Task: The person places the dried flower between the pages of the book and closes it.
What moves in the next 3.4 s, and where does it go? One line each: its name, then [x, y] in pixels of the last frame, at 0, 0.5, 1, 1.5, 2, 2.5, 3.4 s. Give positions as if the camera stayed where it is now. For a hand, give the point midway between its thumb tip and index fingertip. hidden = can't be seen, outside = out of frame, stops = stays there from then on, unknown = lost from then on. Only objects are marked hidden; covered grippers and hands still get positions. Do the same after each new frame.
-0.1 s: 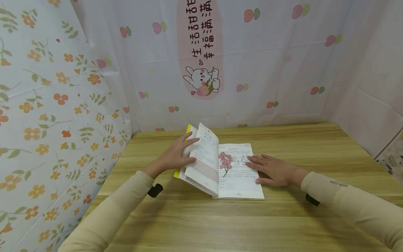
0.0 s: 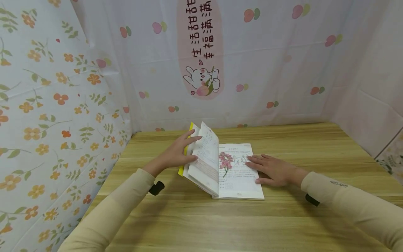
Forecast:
yellow paperback book: [219, 167] [228, 166] [234, 166] [237, 165] [237, 166] hidden hidden
left hand: [201, 148] [223, 145] [246, 146] [240, 155] [229, 172] unknown
right hand: [254, 173] [254, 173] [254, 172] [255, 172] [254, 173] [261, 160] unknown

